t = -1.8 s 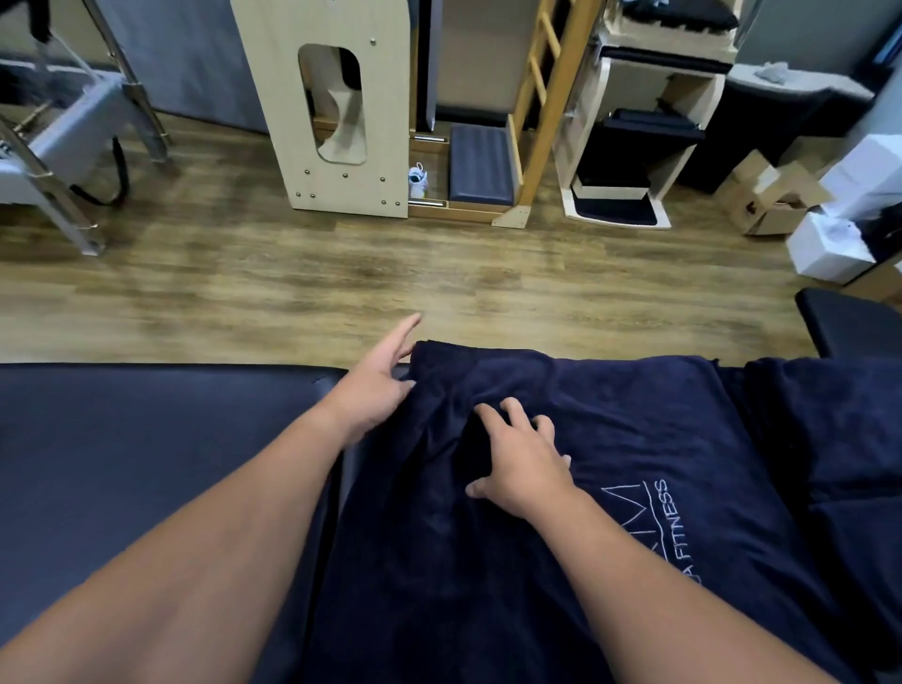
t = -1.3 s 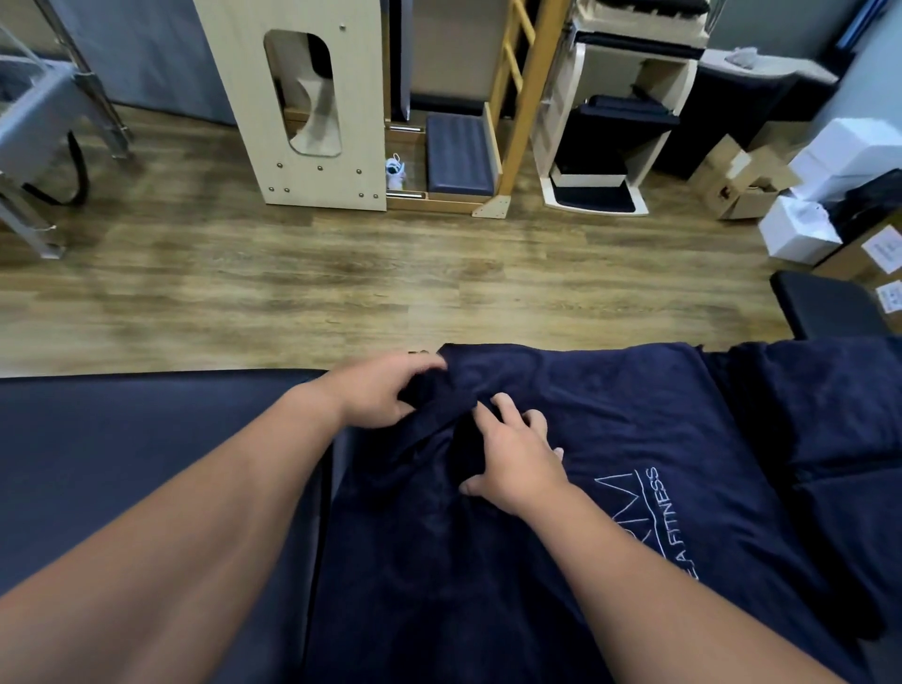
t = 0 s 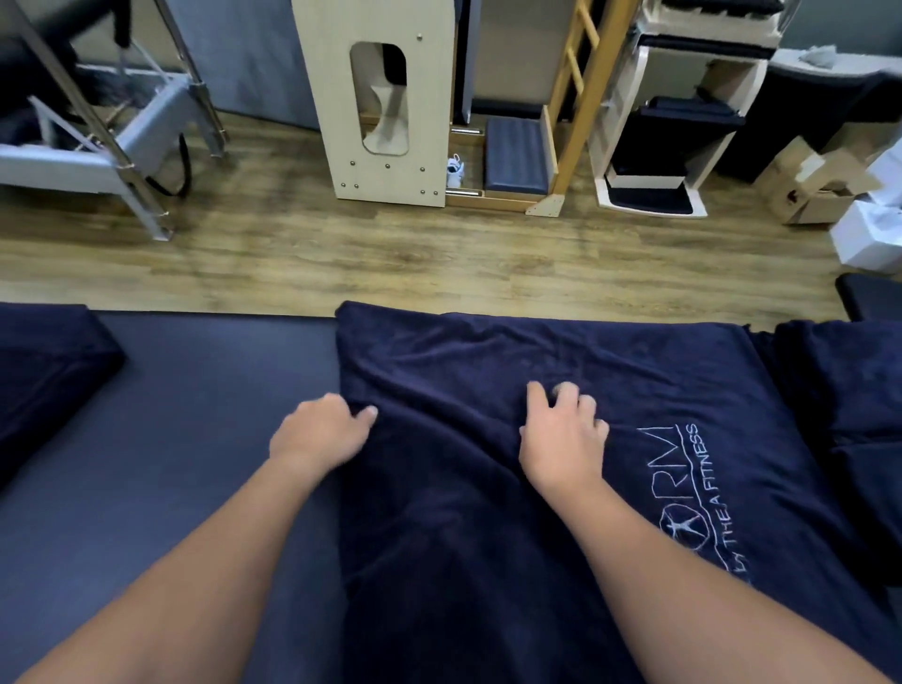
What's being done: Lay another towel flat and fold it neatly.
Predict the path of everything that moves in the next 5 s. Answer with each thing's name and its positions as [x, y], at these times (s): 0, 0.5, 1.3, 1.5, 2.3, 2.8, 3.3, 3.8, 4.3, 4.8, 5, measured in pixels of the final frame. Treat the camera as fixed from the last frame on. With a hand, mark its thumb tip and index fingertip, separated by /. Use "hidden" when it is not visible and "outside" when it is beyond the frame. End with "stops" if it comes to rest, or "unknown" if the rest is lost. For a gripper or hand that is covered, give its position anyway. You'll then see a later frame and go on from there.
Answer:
navy towel with white logo: [564, 508] [597, 537] [638, 612] [632, 611] outside outside outside [585, 643] [615, 654] [638, 654] outside
left hand: [370, 405]/[340, 423] [404, 647]/[382, 639] outside outside outside outside outside outside outside outside outside
right hand: [523, 439]/[534, 394] [475, 670]/[488, 584] outside outside outside outside outside outside outside outside outside

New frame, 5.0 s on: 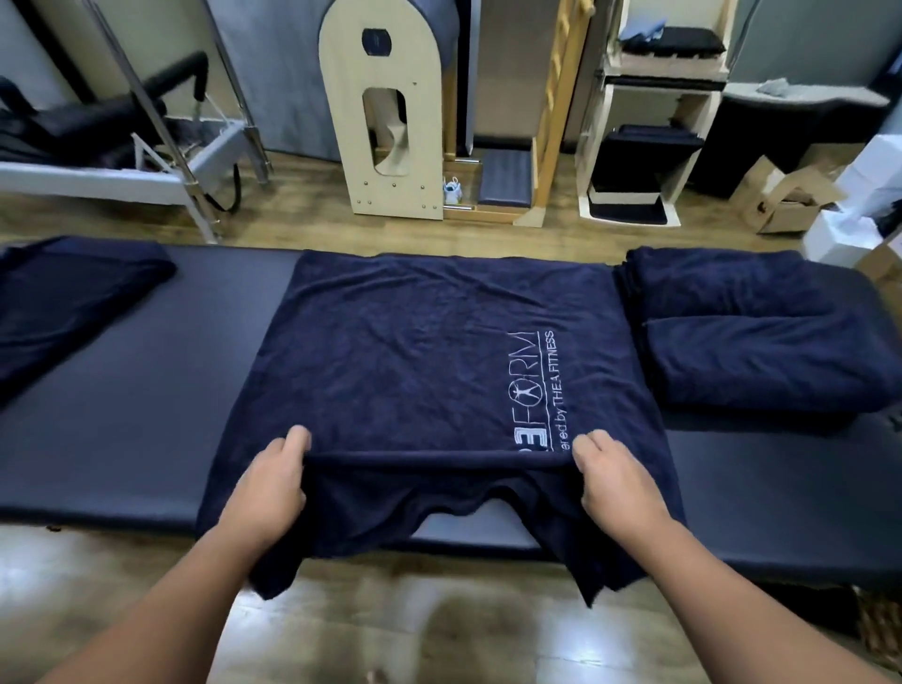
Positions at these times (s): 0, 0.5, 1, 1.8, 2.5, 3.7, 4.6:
navy towel with white logo: [448, 395] [438, 333] [439, 327] [461, 311] [443, 310] [373, 319] [411, 321]
left hand: [278, 487]/[301, 464] [311, 337]/[331, 317] [348, 371]/[359, 356] [336, 244]/[343, 229] [340, 321]/[321, 296] [262, 365]/[244, 375] [348, 338]/[352, 341]
right hand: [604, 486]/[583, 472] [575, 377]/[557, 347] [546, 384]/[537, 363] [578, 251]/[573, 245] [426, 299]/[437, 272] [296, 272]/[279, 281] [388, 239]/[375, 241]

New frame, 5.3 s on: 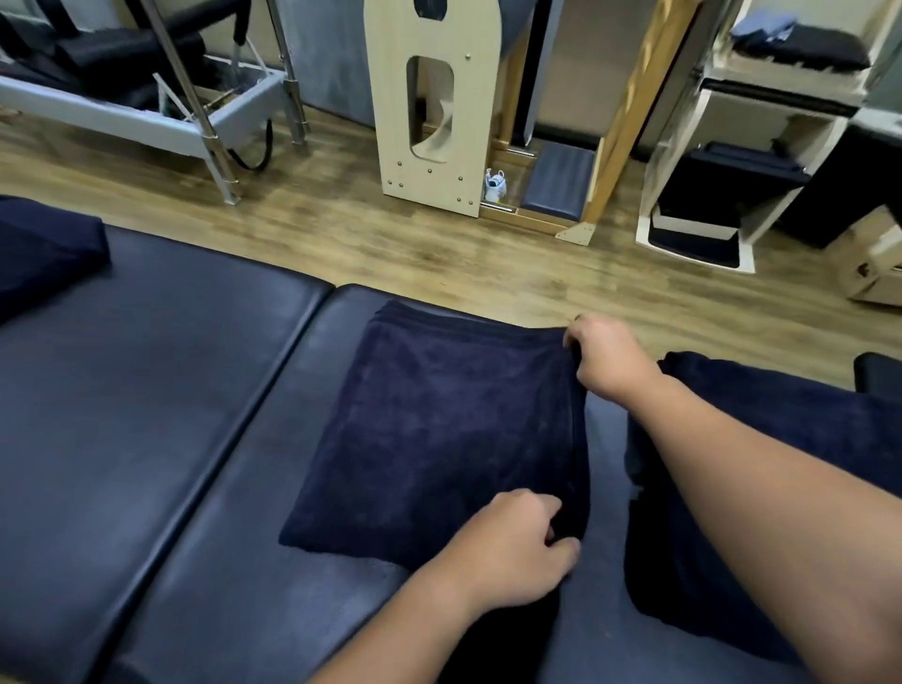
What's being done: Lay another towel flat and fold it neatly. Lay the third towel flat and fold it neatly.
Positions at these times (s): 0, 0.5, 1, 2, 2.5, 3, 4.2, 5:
navy towel with white logo: [451, 437] [456, 447] [443, 433] [438, 444] [430, 432] [448, 399] [476, 652] outside
left hand: [570, 538]/[545, 537] [365, 519]/[345, 458] [422, 417]/[408, 358] [283, 545]/[342, 517] [348, 396]/[366, 376] [417, 406]/[429, 364] [417, 636]/[406, 533] outside
right hand: [599, 359]/[568, 347] [453, 422]/[453, 377] [439, 422]/[468, 363] [514, 666]/[497, 567] [548, 465]/[528, 448] [480, 431]/[511, 394] [545, 683]/[602, 626] outside

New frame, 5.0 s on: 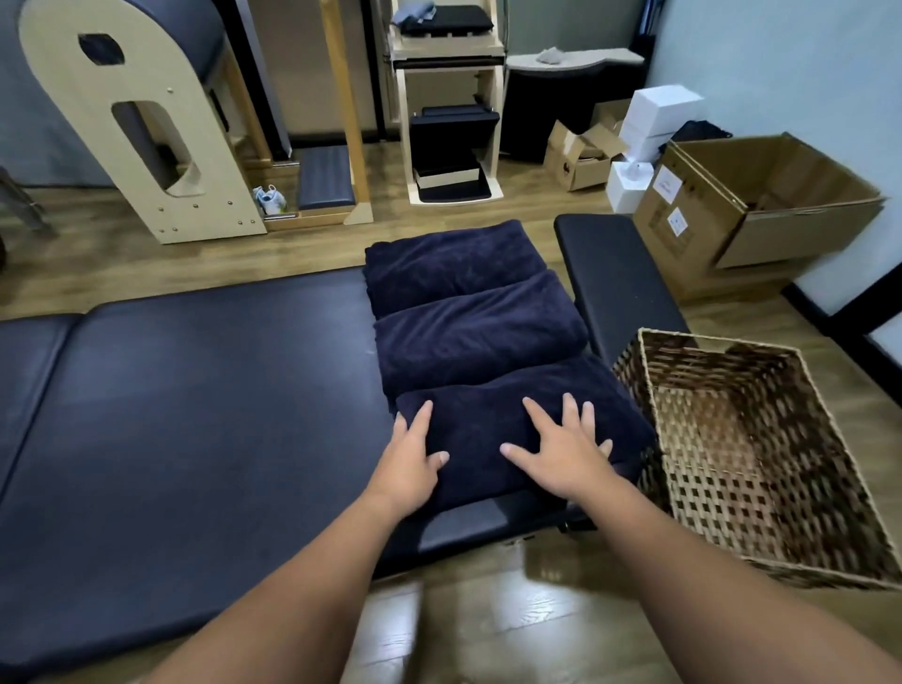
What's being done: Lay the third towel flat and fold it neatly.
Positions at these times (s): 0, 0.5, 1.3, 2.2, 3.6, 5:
navy towel with white logo: outside outside outside outside outside [94, 428]
left hand: [444, 449]/[426, 399] [338, 536]/[324, 529] outside outside outside outside
right hand: [502, 444]/[528, 397] [415, 510]/[450, 446] outside outside outside [86, 339]/[85, 304]

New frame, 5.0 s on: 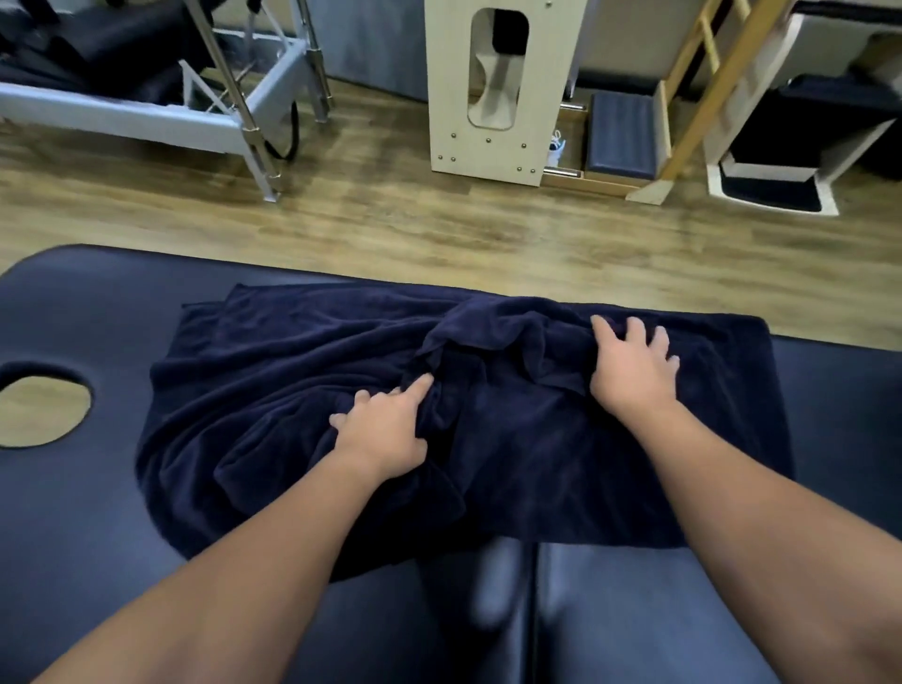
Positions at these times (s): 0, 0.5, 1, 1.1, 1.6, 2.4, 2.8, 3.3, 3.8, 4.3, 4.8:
navy towel with white logo: [472, 416] [486, 426] [465, 553] [458, 592] outside [500, 662] [478, 566] [475, 505] [518, 449] [524, 435] [498, 460]
left hand: [418, 439]/[428, 368] [377, 511]/[404, 478] outside outside outside outside outside/[410, 592] [549, 563]/[536, 458] [610, 439]/[586, 348] [613, 419]/[593, 328] [491, 392]/[492, 357]
right hand: [604, 372]/[599, 321] [621, 427]/[608, 402] outside outside outside outside outside/[597, 649] [609, 555]/[649, 497] [658, 404]/[686, 362] [663, 344]/[689, 312] [507, 431]/[500, 365]

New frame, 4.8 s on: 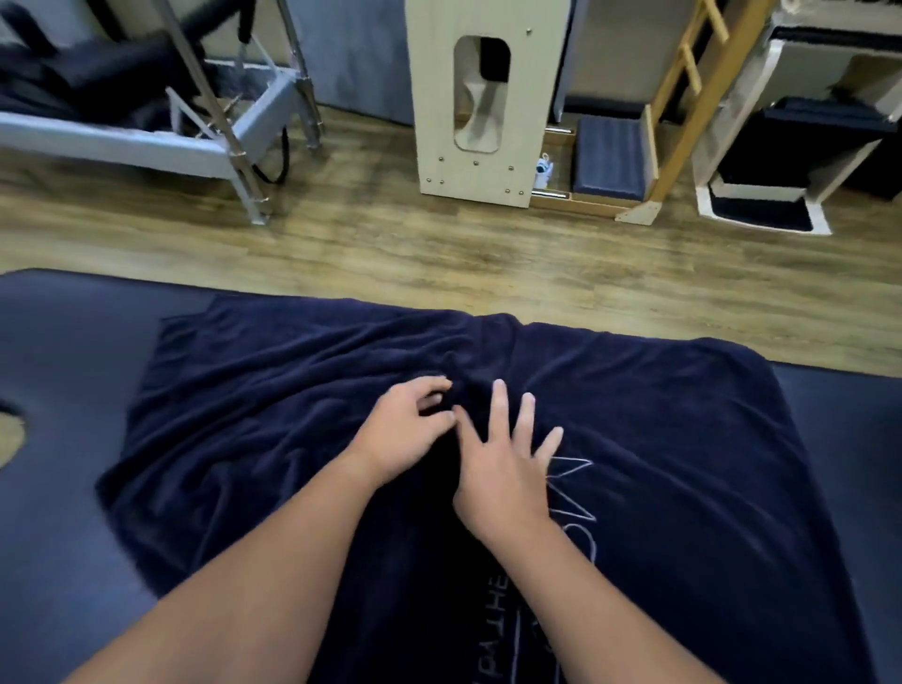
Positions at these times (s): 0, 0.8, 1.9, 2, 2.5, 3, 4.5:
navy towel with white logo: [465, 501] [401, 516] [389, 653] [392, 649] outside outside [387, 529]
left hand: [454, 426]/[456, 386] [238, 548]/[229, 529] outside outside outside outside [246, 535]/[225, 448]
right hand: [472, 469]/[465, 396] [297, 578]/[290, 440] outside outside outside outside [383, 518]/[414, 449]

